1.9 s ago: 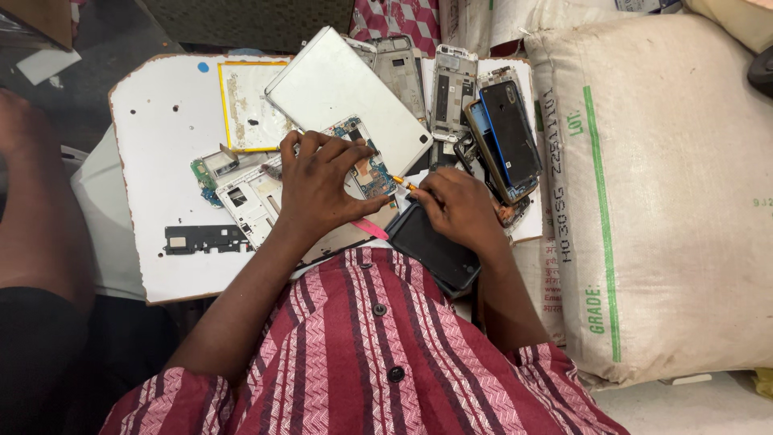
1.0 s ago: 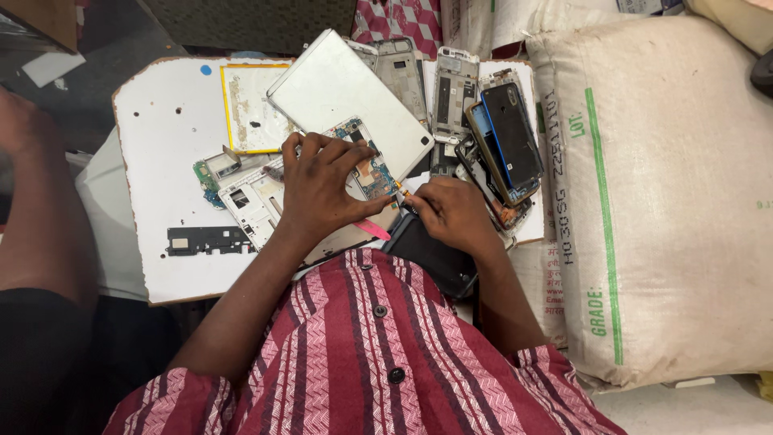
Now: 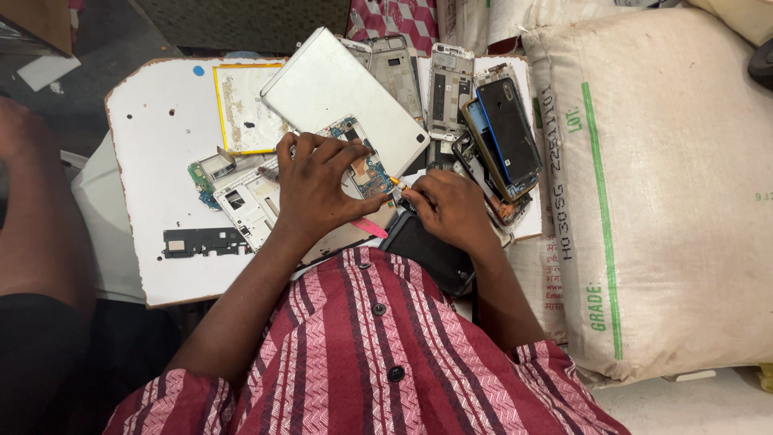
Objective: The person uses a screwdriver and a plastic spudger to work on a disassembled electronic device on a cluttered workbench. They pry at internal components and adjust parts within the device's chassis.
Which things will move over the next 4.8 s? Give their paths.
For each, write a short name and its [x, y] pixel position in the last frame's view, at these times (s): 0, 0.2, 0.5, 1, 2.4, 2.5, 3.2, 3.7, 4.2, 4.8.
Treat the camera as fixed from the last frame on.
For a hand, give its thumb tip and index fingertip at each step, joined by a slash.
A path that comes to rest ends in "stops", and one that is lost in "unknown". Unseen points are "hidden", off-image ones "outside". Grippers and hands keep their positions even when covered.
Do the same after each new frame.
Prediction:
orange screwdriver: [403, 187] [404, 187] [411, 184] [418, 184] [410, 162] [410, 163] [406, 162] [404, 163] [402, 158] [388, 152]
left hand: [385, 200]/[362, 152] [386, 200]/[363, 152] [384, 200]/[364, 154] [385, 200]/[366, 156] [378, 184]/[367, 162] stops
right hand: [405, 194]/[418, 194] [405, 194]/[419, 196] [407, 191]/[426, 189] [420, 191]/[432, 187] [404, 167]/[406, 155] [404, 167]/[406, 155] [399, 169]/[402, 155] [395, 168]/[401, 154] [389, 162]/[412, 141] [379, 160]/[400, 145]

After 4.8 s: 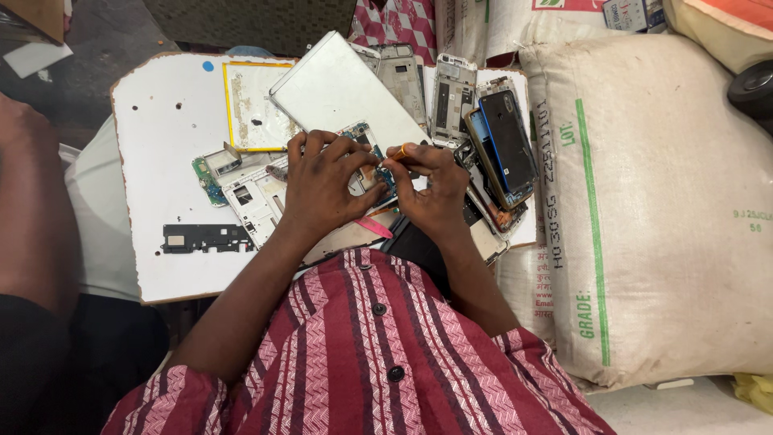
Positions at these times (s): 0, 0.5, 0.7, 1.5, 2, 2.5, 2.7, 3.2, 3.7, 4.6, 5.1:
orange screwdriver: [397, 155] [393, 153] [398, 153] [456, 148] [453, 209] [474, 194] [470, 189] [551, 171] [545, 162] [535, 165] [530, 172]
silver tablet back cover: [348, 106] [348, 106] [348, 106] [348, 106] [348, 106] [348, 106] [348, 106] [348, 106] [348, 106] [348, 106] [361, 124]
black smartphone: [418, 251] [418, 251] [418, 251] [418, 251] [418, 251] [455, 234] [447, 226] [433, 234] stops
blue-edged black phone housing: [507, 140] [507, 140] [507, 140] [507, 140] [507, 140] [507, 140] [507, 140] [517, 137] [506, 146] [484, 160] [491, 162]
left hand: [383, 189]/[372, 162] [384, 188]/[377, 156] [383, 190]/[373, 161] [384, 188]/[372, 162] [384, 186]/[374, 161] [385, 185]/[374, 161] [385, 185]/[376, 161] [386, 185]/[377, 160] [389, 185]/[379, 159] [372, 208]/[368, 177] [386, 115]/[375, 52]
right hand: [388, 162]/[410, 148] [390, 161]/[408, 145] [387, 164]/[414, 146] [450, 163]/[478, 142] [430, 252]/[439, 222] [462, 219]/[470, 211] [453, 209]/[458, 199] [480, 207]/[532, 157] [478, 207]/[518, 158] [476, 220]/[507, 162] [477, 219]/[501, 170]

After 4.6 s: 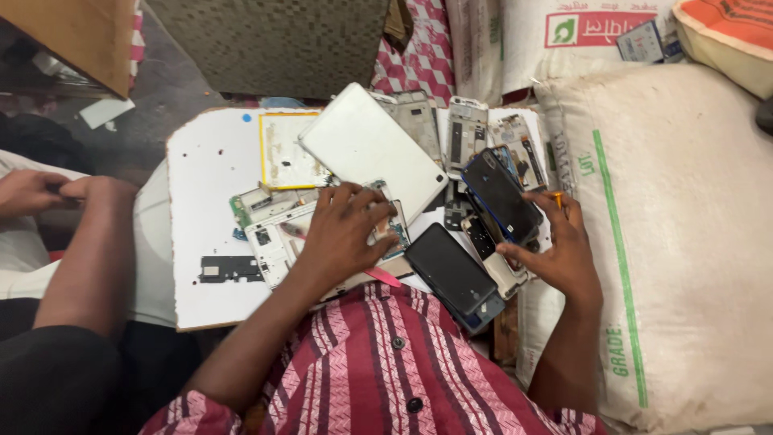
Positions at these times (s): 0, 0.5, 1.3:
silver tablet back cover: [373, 155] [386, 162] [354, 184]
left hand: [396, 241]/[392, 212] [409, 153]/[398, 98] [367, 173]/[344, 129]

